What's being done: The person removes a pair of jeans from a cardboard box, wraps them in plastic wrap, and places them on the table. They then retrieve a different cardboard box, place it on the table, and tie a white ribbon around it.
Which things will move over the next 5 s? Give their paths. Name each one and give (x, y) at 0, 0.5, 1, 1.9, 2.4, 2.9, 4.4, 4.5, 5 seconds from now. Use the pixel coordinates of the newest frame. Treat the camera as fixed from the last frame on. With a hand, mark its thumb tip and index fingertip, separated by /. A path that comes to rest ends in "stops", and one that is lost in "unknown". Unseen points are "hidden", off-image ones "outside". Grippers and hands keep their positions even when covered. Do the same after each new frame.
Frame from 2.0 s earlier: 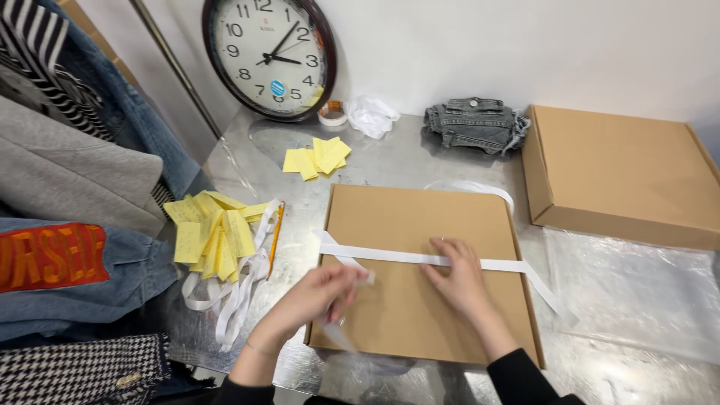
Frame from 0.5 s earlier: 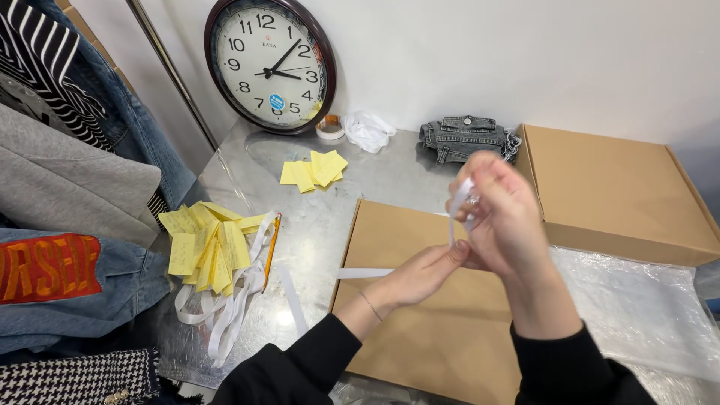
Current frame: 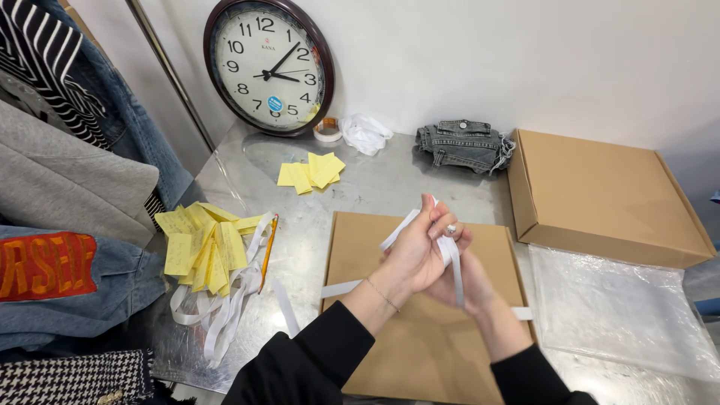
long white ribbon: (446, 247) (445, 184) (452, 225) (519, 233) (434, 211) (433, 240) (427, 209) (389, 205) (407, 229)
left hand: (425, 193)/(434, 219) (439, 160)/(451, 201) (413, 201)/(449, 216) (514, 229)/(536, 237) (350, 157)/(362, 162) (352, 181)/(363, 184) (345, 181)/(345, 201) (335, 160)/(341, 173) (397, 171)/(407, 187)
right hand: (463, 224)/(423, 223) (456, 264)/(446, 230) (471, 226)/(464, 263) (501, 267)/(456, 238) (530, 250)/(511, 267) (552, 264)/(561, 215) (540, 207)/(536, 230) (490, 240)/(487, 236) (392, 269)/(394, 256)

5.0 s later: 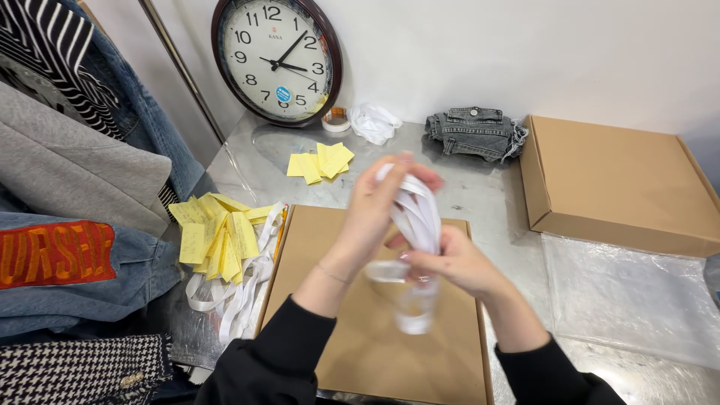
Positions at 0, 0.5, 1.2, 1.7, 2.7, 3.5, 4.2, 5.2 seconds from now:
long white ribbon: (419, 219) (446, 263) (445, 235) (408, 232) (441, 258) (377, 164) (376, 122) (374, 134)
left hand: (408, 160)/(419, 176) (427, 278)/(398, 221) (457, 252)/(438, 267) (420, 182)/(422, 203) (470, 299)/(448, 260) (364, 141)/(371, 142) (363, 106)/(350, 124) (307, 289)/(275, 275)
right hand: (403, 260)/(405, 247) (451, 260)/(450, 266) (458, 225)/(454, 228) (416, 240)/(405, 249) (442, 264)/(446, 253) (418, 198)/(422, 190) (415, 178)/(416, 173) (477, 256)/(474, 244)

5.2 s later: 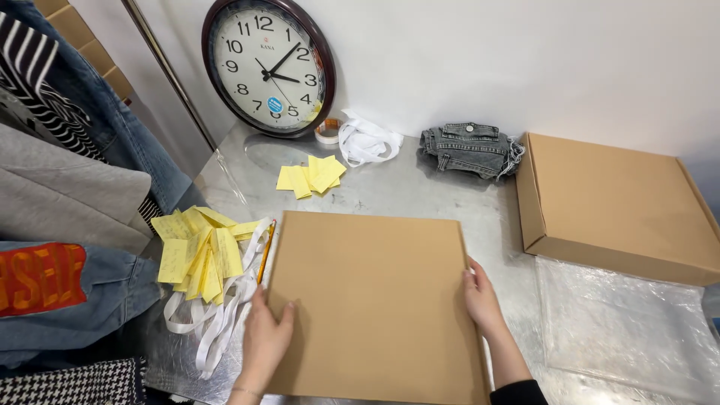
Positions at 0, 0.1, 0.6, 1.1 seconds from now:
flat brown cardboard box: (371, 304) (389, 302) (402, 299) (406, 294)
left hand: (291, 303)/(260, 286) (305, 304)/(277, 284) (285, 346)/(279, 352) (279, 343)/(288, 352)
right hand: (468, 272)/(466, 259) (486, 277)/(483, 268) (509, 287)/(503, 276) (512, 292)/(494, 301)

